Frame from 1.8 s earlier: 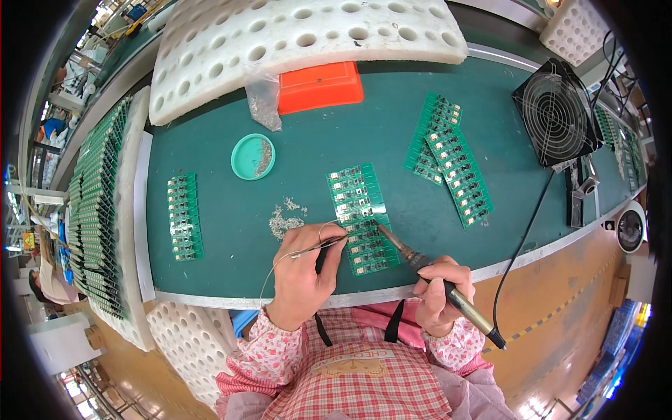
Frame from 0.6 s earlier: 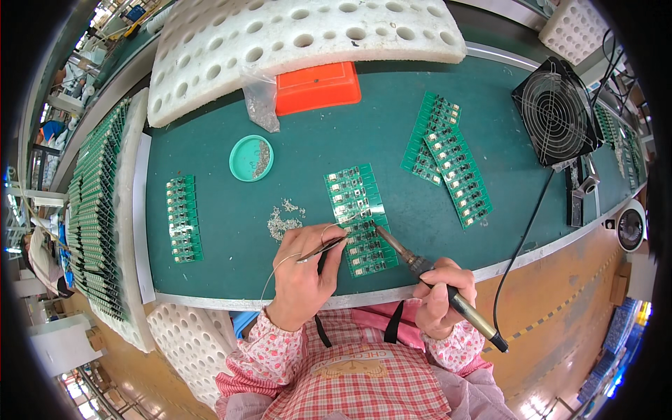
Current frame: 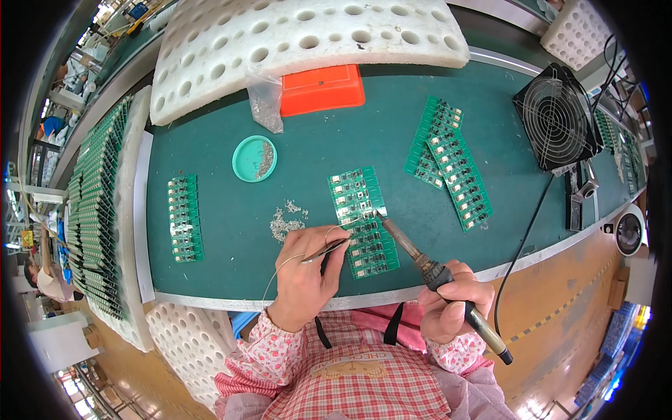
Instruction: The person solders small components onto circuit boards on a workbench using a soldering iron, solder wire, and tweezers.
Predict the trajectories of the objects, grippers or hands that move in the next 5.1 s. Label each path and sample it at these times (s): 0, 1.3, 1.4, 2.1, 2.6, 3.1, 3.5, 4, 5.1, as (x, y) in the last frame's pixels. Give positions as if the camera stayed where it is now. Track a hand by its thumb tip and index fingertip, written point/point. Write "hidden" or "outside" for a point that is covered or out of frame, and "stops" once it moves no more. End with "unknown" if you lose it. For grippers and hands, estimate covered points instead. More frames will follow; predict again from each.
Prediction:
soldering iron: (446, 287) (431, 285) (432, 286) (417, 294) (437, 280) (442, 280) stops
metal tweezers: (326, 250) (330, 249) (330, 248) (331, 248) (327, 252) (272, 246) (275, 245) stops
solder wire: (310, 249) (312, 248) (312, 248) (313, 247) (310, 251) (267, 242) (266, 238) stops
left hand: (343, 244)/(343, 234) (343, 244)/(346, 236) (343, 243)/(346, 235) (343, 243)/(344, 235) (340, 246)/(343, 237) (293, 241)/(290, 236) (296, 237)/(295, 234) stops
right hand: (451, 313)/(443, 285) (407, 278)/(408, 274) (405, 276)/(406, 272) (390, 282)/(391, 279) (419, 276)/(420, 270) (431, 278)/(432, 268) (432, 280)/(432, 268) (436, 283)/(434, 269) (436, 284)/(434, 270)

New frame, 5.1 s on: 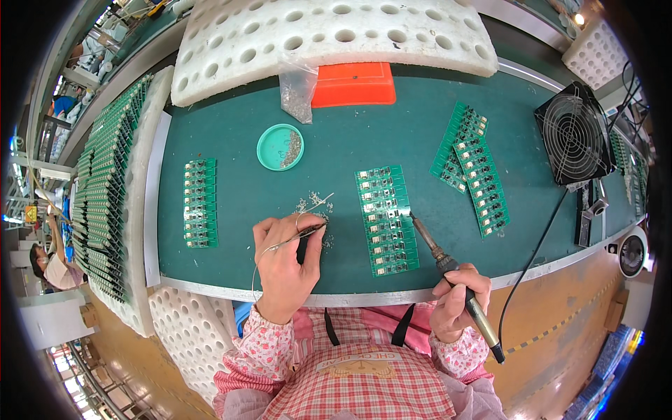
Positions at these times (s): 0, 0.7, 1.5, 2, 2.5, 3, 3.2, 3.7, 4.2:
soldering iron: (461, 285) (459, 287) (458, 287) (468, 303) (464, 302) (450, 297) (448, 297) (434, 306) (436, 309)
metal tweezers: (297, 236) (340, 256) (343, 257) (345, 258) (347, 257) (349, 257) (349, 258) (351, 256) (354, 252)
solder wire: (290, 228) (333, 252) (334, 252) stops
left hand: (318, 230)/(318, 227) (357, 251)/(361, 244) unknown
right hand: (453, 287)/(452, 273) (447, 282)/(446, 272) (445, 283)/(443, 275) (468, 319)/(459, 299) (464, 323)/(449, 304) (430, 287)/(431, 284) (426, 287)/(427, 283) (412, 294)/(416, 291) (412, 295)/(413, 292)

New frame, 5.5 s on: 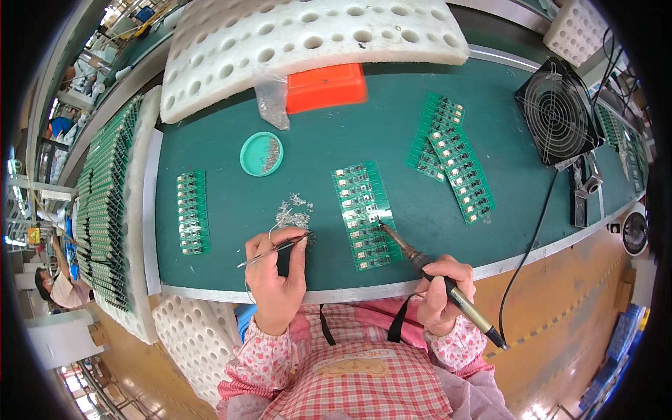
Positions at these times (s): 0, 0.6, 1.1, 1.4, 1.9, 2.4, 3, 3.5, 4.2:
metal tweezers: (274, 250) (282, 252) (282, 252) (284, 251) (284, 251) (284, 250) (284, 249) (297, 260) (330, 264)
solder wire: (270, 237) (277, 242) (277, 242) (279, 241) (279, 241) (279, 239) (279, 239) (294, 248) (326, 256)
left hand: (298, 243)/(300, 237) (301, 244)/(302, 241) (301, 243)/(300, 241) (304, 243)/(302, 240) (304, 242)/(301, 243) (304, 242)/(301, 243) (303, 243)/(301, 242) (315, 249)/(317, 247) (347, 258)/(350, 249)

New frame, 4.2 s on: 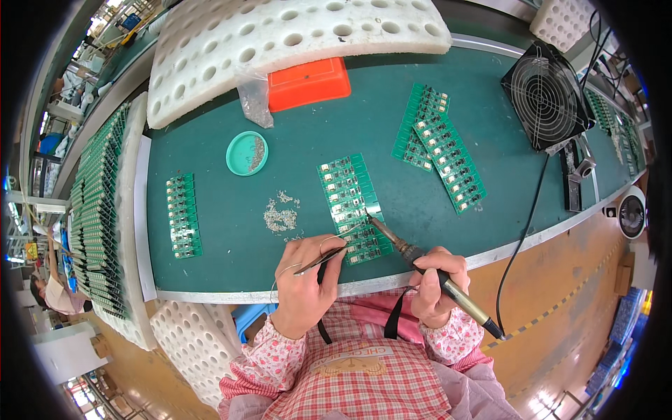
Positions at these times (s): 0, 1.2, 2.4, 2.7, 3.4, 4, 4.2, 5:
soldering iron: (436, 274) (444, 290) (427, 286) (418, 295) (436, 291) (387, 262) (378, 262) (397, 232)
metal tweezers: (320, 260) (323, 258) (327, 259) (327, 260) (327, 259) (302, 273) (296, 273) (277, 251)
solder wire: (316, 252) (312, 256) (314, 257) (314, 257) (315, 255) (301, 262) (293, 261) (272, 245)
left hand: (338, 253)/(340, 244) (340, 251)/(341, 243) (341, 252)/(343, 241) (342, 252)/(344, 243) (342, 251)/(344, 243) (328, 267)/(330, 260) (327, 272)/(328, 264) (295, 245)/(295, 240)
right hand: (420, 269)/(419, 260) (448, 306)/(441, 286) (404, 278)/(405, 272) (395, 287)/(398, 279) (413, 280)/(416, 275) (362, 273)/(362, 258) (357, 274)/(355, 262) (378, 249)/(379, 218)

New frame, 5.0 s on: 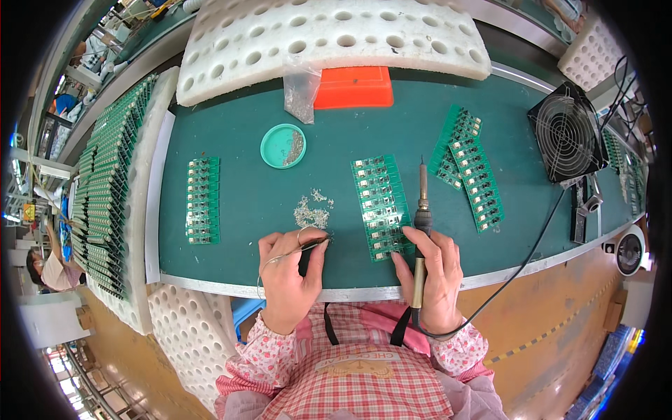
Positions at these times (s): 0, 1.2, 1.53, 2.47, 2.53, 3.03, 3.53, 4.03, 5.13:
soldering iron: (421, 244) (449, 270) (449, 272) (448, 273) (448, 272) (463, 307) (461, 306) (458, 300) (444, 305)
metal tweezers: (300, 249) (336, 260) (343, 265) (345, 266) stops
solder wire: (296, 241) (335, 251) (339, 256) stops
left hand: (319, 245)/(321, 240) (357, 256)/(360, 253) (360, 260)/(366, 251) unknown
right hand: (399, 257)/(408, 228) (424, 267)/(439, 251) (426, 266)/(437, 254) (426, 269)/(437, 255) (427, 269)/(437, 255) (465, 325)/(458, 303) (460, 328)/(453, 305) (445, 301)/(444, 292) (422, 296)/(427, 289)

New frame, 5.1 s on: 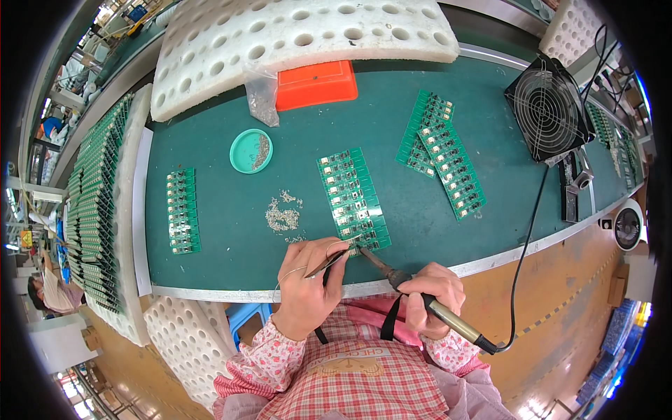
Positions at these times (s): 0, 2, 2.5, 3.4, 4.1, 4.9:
soldering iron: (425, 298) (399, 240) (417, 258) (425, 277) (424, 307) (410, 304)
metal tweezers: (327, 264) (283, 251) (310, 268) (315, 267) stops
solder wire: (316, 258) (277, 241) (306, 257) (311, 257) stops
left hand: (342, 256)/(344, 243) (299, 243)/(298, 238) (327, 257)/(328, 253) (331, 255)/(335, 249) (336, 256)/(335, 248) (336, 259)/(338, 245)
right hand: (401, 291)/(406, 283) (383, 250)/(386, 224) (396, 262)/(406, 246) (403, 277)/(413, 265) (414, 319)/(410, 308) (396, 299)/(396, 297)

